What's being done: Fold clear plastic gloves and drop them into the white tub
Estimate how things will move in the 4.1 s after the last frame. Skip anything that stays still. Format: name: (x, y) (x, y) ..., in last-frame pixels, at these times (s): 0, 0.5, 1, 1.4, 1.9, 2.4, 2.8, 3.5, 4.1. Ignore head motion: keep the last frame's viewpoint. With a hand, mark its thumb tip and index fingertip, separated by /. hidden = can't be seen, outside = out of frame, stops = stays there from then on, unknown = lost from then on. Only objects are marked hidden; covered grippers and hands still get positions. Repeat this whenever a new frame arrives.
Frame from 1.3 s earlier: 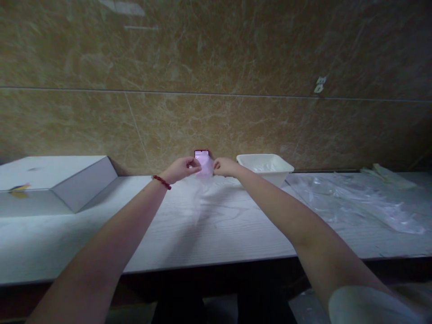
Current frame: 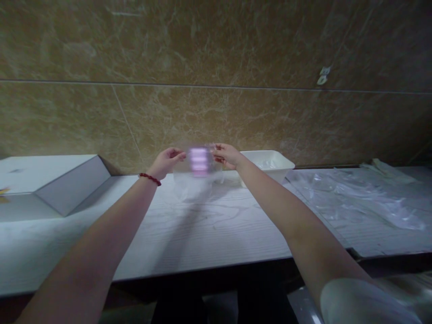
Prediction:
clear plastic glove: (198, 175) (198, 170) (204, 201) (206, 208) (203, 207) stops
left hand: (187, 155)/(184, 155) (181, 162)/(178, 160) (185, 223)/(187, 223) (190, 206)/(190, 200) (190, 203)/(192, 196) (211, 227)/(206, 204) (222, 225)/(217, 206) (226, 232)/(220, 208) (200, 198)/(199, 189)
right hand: (210, 152)/(211, 147) (215, 161)/(218, 160) (222, 225)/(219, 226) (225, 233)/(223, 235) (216, 208)/(211, 206) (213, 204)/(213, 191) (211, 193)/(208, 188) (198, 194)/(195, 188) (206, 197)/(206, 188)

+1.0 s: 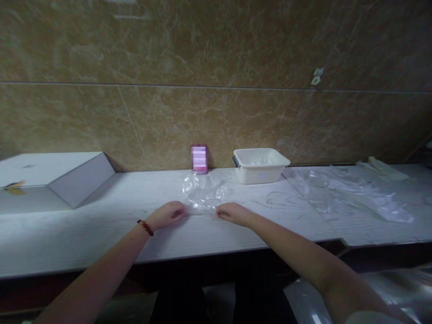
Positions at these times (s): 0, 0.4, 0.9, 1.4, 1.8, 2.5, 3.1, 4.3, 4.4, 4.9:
clear plastic glove: (203, 194) (205, 201) (202, 200) (200, 199) (199, 199) (199, 199) (201, 201) (200, 204) stops
left hand: (185, 214)/(187, 214) (190, 200)/(191, 194) (190, 196)/(192, 190) (210, 219)/(206, 198) (220, 217)/(215, 200) (223, 223)/(218, 201) (199, 192)/(199, 184) (181, 186)/(181, 187) (179, 185)/(180, 185) (179, 189)/(177, 189)
right hand: (220, 216)/(217, 217) (223, 223)/(221, 225) (214, 201)/(210, 199) (211, 197)/(212, 187) (210, 188)/(207, 183) (197, 189)/(195, 184) (205, 192)/(205, 184) (195, 193)/(191, 192) (196, 193)/(191, 193) (194, 197)/(190, 197)

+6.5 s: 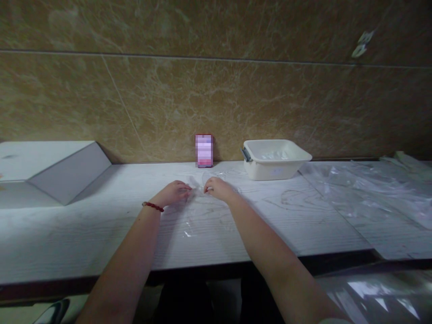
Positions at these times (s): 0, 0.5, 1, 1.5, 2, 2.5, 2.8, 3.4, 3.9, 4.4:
left hand: (190, 194)/(191, 190) (191, 196)/(193, 189) (193, 197)/(193, 189) (192, 198)/(194, 188) (200, 196)/(202, 189) (216, 198)/(220, 192) (221, 194)/(223, 193) (213, 195)/(213, 190) (208, 196)/(212, 189) (212, 201)/(216, 194)
right hand: (209, 190)/(204, 193) (210, 189)/(204, 191) (205, 190)/(203, 188) (220, 183)/(219, 181) (236, 193)/(239, 191) (230, 193)/(229, 187) (224, 200)/(221, 192) (229, 199)/(226, 195) (228, 205)/(224, 196) (228, 209)/(223, 196)

